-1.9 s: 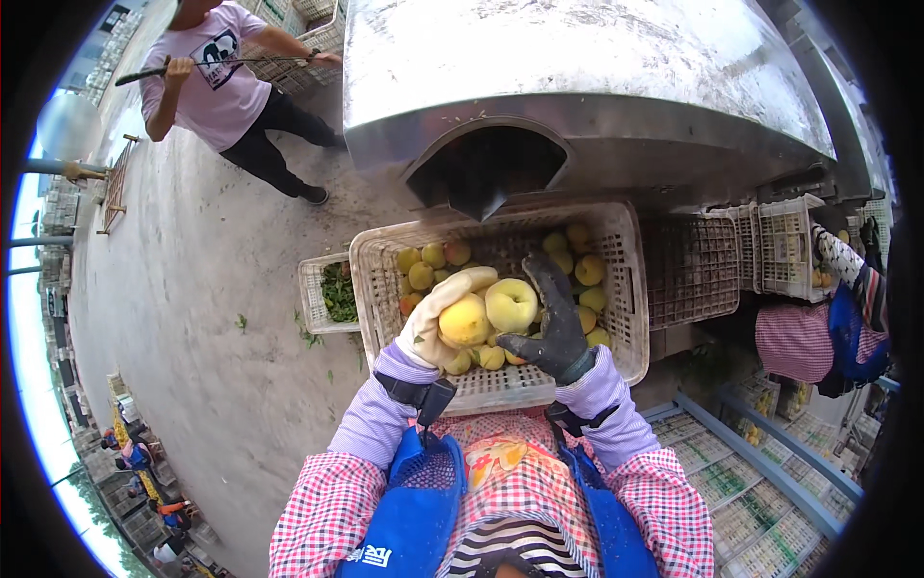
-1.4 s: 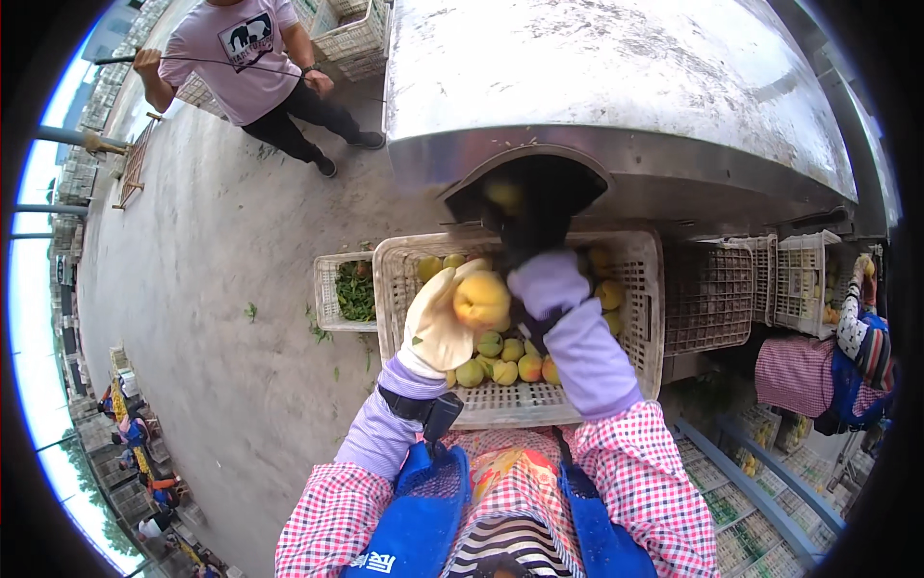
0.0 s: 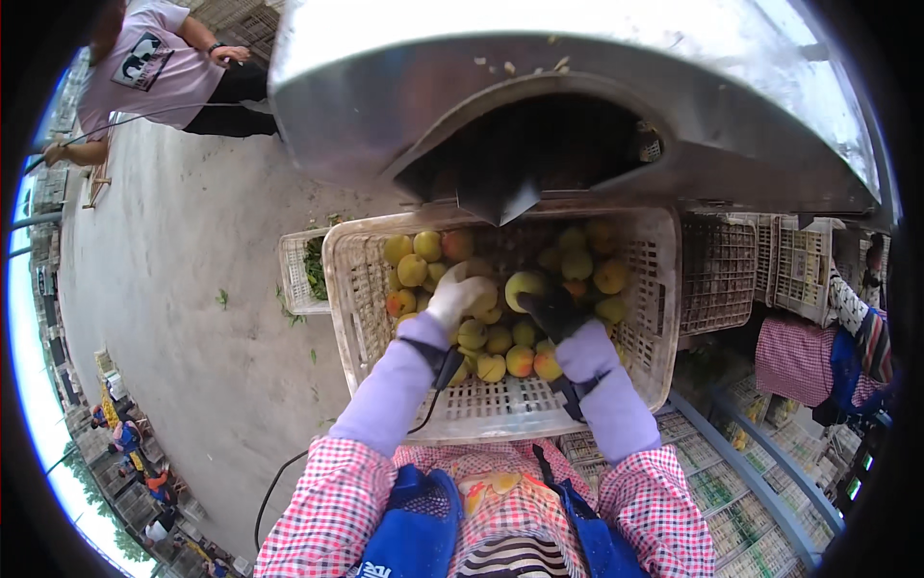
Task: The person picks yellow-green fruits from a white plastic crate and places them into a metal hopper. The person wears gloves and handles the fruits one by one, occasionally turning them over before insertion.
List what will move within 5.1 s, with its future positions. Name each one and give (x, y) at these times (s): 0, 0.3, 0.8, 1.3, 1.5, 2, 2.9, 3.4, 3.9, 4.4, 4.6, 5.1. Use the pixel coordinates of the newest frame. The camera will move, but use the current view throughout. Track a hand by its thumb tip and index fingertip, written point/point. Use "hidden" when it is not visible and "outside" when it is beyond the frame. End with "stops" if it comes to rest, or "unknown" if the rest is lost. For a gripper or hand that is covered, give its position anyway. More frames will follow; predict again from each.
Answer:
pale green peach: (525, 290) (498, 307) (513, 236) hidden hidden hidden hidden hidden hidden hidden hidden hidden
yellow-green peach: (481, 295) (468, 362) (453, 348) (439, 310) (474, 301) hidden hidden hidden hidden hidden hidden hidden
red-blushed peach: (458, 246) (458, 246) (458, 246) (458, 246) (458, 246) (458, 246) (502, 306) (513, 251) hidden hidden hidden hidden
yellow-orange peach: hidden hidden hidden hidden hidden (484, 315) (465, 350) (454, 341) (453, 310) (487, 298) (493, 293) (475, 288)
left hand: (486, 286)/(496, 275) (461, 310)/(501, 304) (435, 313)/(460, 275) (414, 295)/(441, 250) (440, 286)/(471, 246) (380, 276)/(391, 254) (482, 314)/(493, 290) (431, 264)/(487, 259) (430, 293)/(445, 228) (467, 286)/(482, 239) (475, 295)/(472, 235) (469, 306)/(447, 243)
right hand: (524, 300)/(519, 284) (521, 312)/(522, 273) (476, 266)/(543, 201) (445, 322)/(486, 229) (447, 330)/(502, 257) (477, 175)/(517, 127) (493, 335)/(509, 270) (484, 271)/(531, 213) (442, 325)/(494, 233) (459, 331)/(521, 263) (450, 318)/(528, 251) (452, 312)/(516, 246)

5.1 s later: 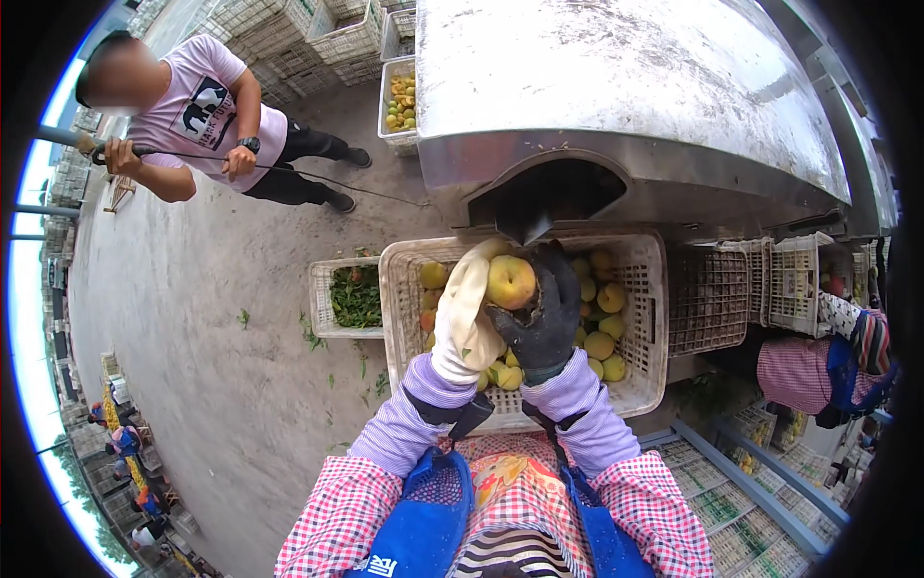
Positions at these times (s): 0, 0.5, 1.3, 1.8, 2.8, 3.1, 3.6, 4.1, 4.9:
yellow peach: hidden (493, 299) (530, 309) (534, 267) hidden hidden hidden hidden hidden
yellow-green peach: hidden hidden (502, 345) (484, 323) (520, 278) (514, 241) hidden hidden hidden
yellow-green peach: hidden hidden hidden hidden hidden hidden hidden (520, 323) (524, 236)
yellow-green peach with small leaf: hidden hidden hidden hidden hidden hidden hidden (487, 309) (468, 330)
left hand: (506, 293)/(494, 248) (469, 283)/(463, 269) (512, 330)/(521, 296) (479, 296)/(491, 272) (505, 289)/(521, 260) (472, 271)/(481, 246) (471, 323)/(478, 299) (481, 320)/(498, 296) (444, 290)/(473, 283)
right hand: (491, 303)/(537, 254) (515, 257)/(529, 229) (512, 337)/(542, 282) (505, 285)/(554, 238) (491, 303)/(549, 251) (485, 266)/(540, 215) (511, 315)/(508, 300) (518, 338)/(519, 301) (502, 251)/(540, 210)

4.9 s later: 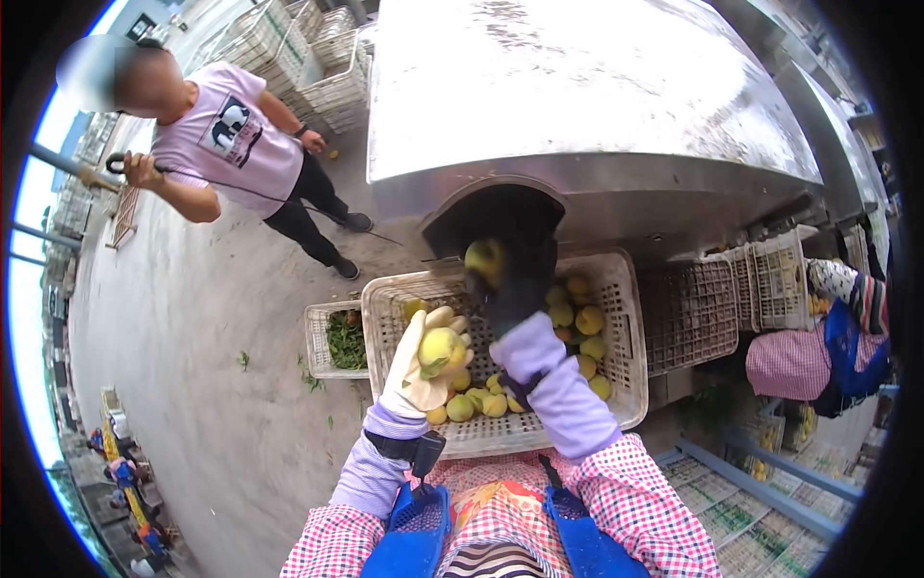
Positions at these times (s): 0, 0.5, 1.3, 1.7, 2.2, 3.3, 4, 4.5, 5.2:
yellow-green peach: (487, 260) (480, 213) hidden hidden hidden hidden hidden hidden hidden
yellow-green peach with small leaf: (442, 351) (442, 340) (440, 352) (476, 318) hidden hidden hidden hidden hidden
yellow-green peach: hidden hidden hidden hidden hidden hidden (510, 349) (481, 255) hidden
yellow-orange peach: (416, 309) (416, 309) (416, 309) (416, 309) (416, 309) (436, 307) (480, 384) (439, 352) (469, 280)
left hand: (417, 315)/(445, 308) (412, 318)/(441, 302) (417, 341)/(435, 311) (441, 314)/(462, 289) (428, 343)/(412, 343) (446, 307)/(432, 304) (491, 366)/(502, 339) (428, 323)/(441, 301) (424, 308)/(446, 287)
right hand: (468, 276)/(498, 235) (455, 268)/(485, 228) (449, 346)/(470, 289) (460, 345)/(495, 289) (484, 282)/(490, 244) (538, 363)/(535, 339) (495, 382)/(528, 321) (470, 276)/(500, 235) (453, 304)/(496, 245)

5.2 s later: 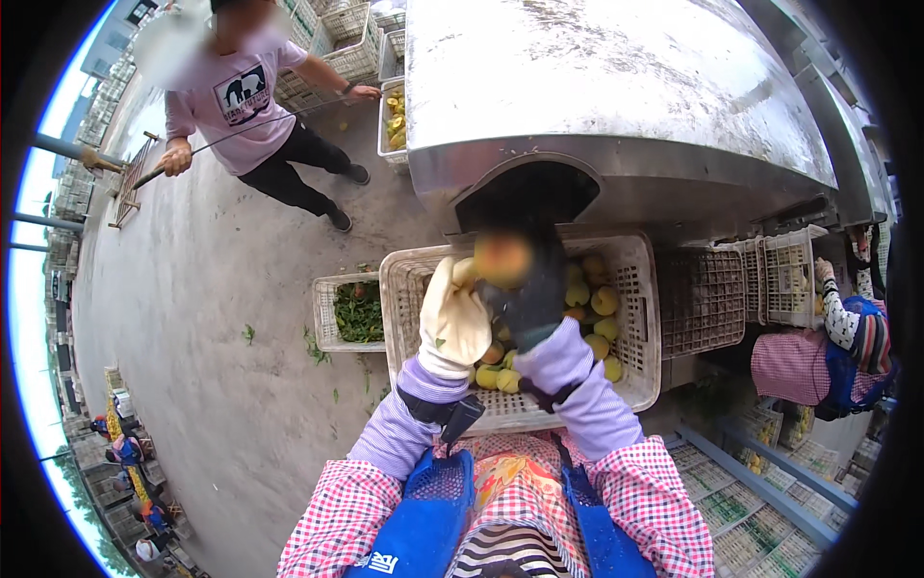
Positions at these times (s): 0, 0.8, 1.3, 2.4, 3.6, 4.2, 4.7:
yellow peach: hidden hidden (498, 351) (476, 353) (495, 288) hidden hidden
left hand: (449, 283)/(471, 263) (524, 315)/(510, 286) (497, 304)/(494, 286) (467, 289)/(495, 284) (467, 277)/(490, 258) (468, 318)/(447, 306) (495, 335)/(479, 320)
right hand: (478, 281)/(525, 223) (551, 318)/(553, 319) (516, 333)/(548, 279) (490, 334)/(517, 263) (481, 315)/(517, 257) (524, 281)/(533, 260) (548, 344)/(545, 318)

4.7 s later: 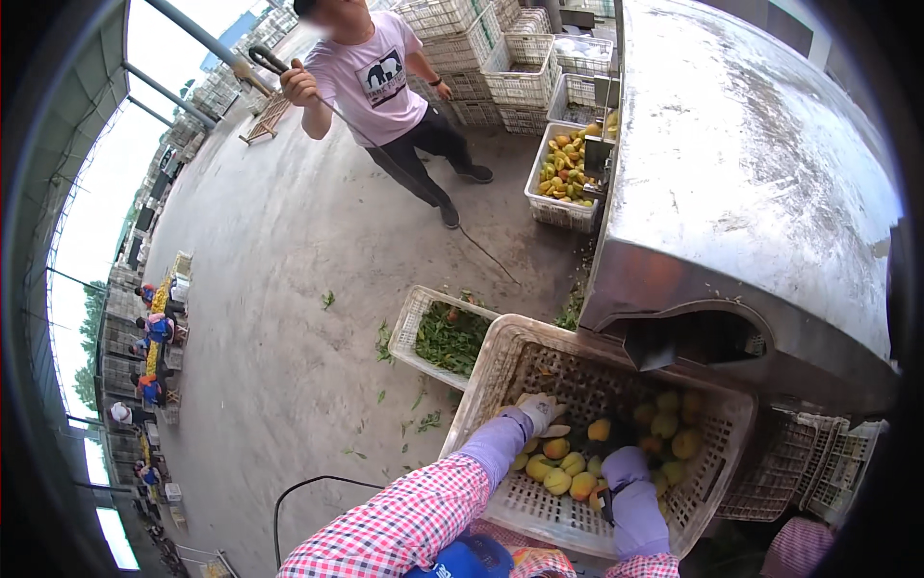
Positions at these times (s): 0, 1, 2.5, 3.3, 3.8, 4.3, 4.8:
yellow-orange peach: (599, 429) (639, 322) hidden hidden hidden hidden hidden
orange peach with long leaf: hidden (554, 450) (584, 420) hidden hidden hidden hidden
yellow peach with leaves: hidden hidden hidden hidden (586, 425) (593, 458) hidden
yellow-orange peach: hidden hidden hidden hidden (547, 427) (545, 461) (570, 414)
left hand: (570, 429)/(561, 406) (550, 387)/(575, 372) (577, 391)/(600, 371) (527, 412)/(504, 401) (553, 407)/(562, 416) (583, 434)/(608, 436) (567, 372)/(596, 371)
right hand: (613, 456)/(623, 430) (622, 387)/(643, 350) (556, 448)/(600, 396) (613, 389)/(627, 372) (568, 442)/(597, 402) (576, 483)/(628, 422) (606, 391)/(646, 344)

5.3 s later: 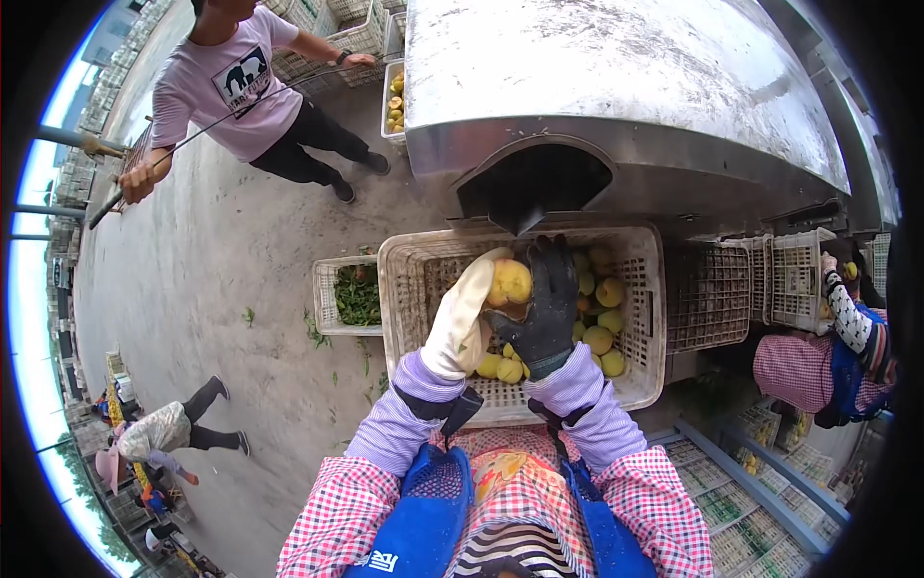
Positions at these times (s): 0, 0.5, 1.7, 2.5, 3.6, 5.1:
pale green peach: hidden hidden hidden (484, 284) (512, 266) hidden
left hand: (476, 263)/(508, 251) (456, 287)/(447, 283) (463, 383)/(458, 357) (494, 297)/(476, 264) (477, 269)/(501, 244) (395, 324)/(385, 311)
right hand: (485, 306)/(526, 248) (520, 248)/(515, 229) (528, 336)/(540, 292) (508, 328)/(544, 283) (500, 282)/(540, 233) (642, 321)/(662, 307)

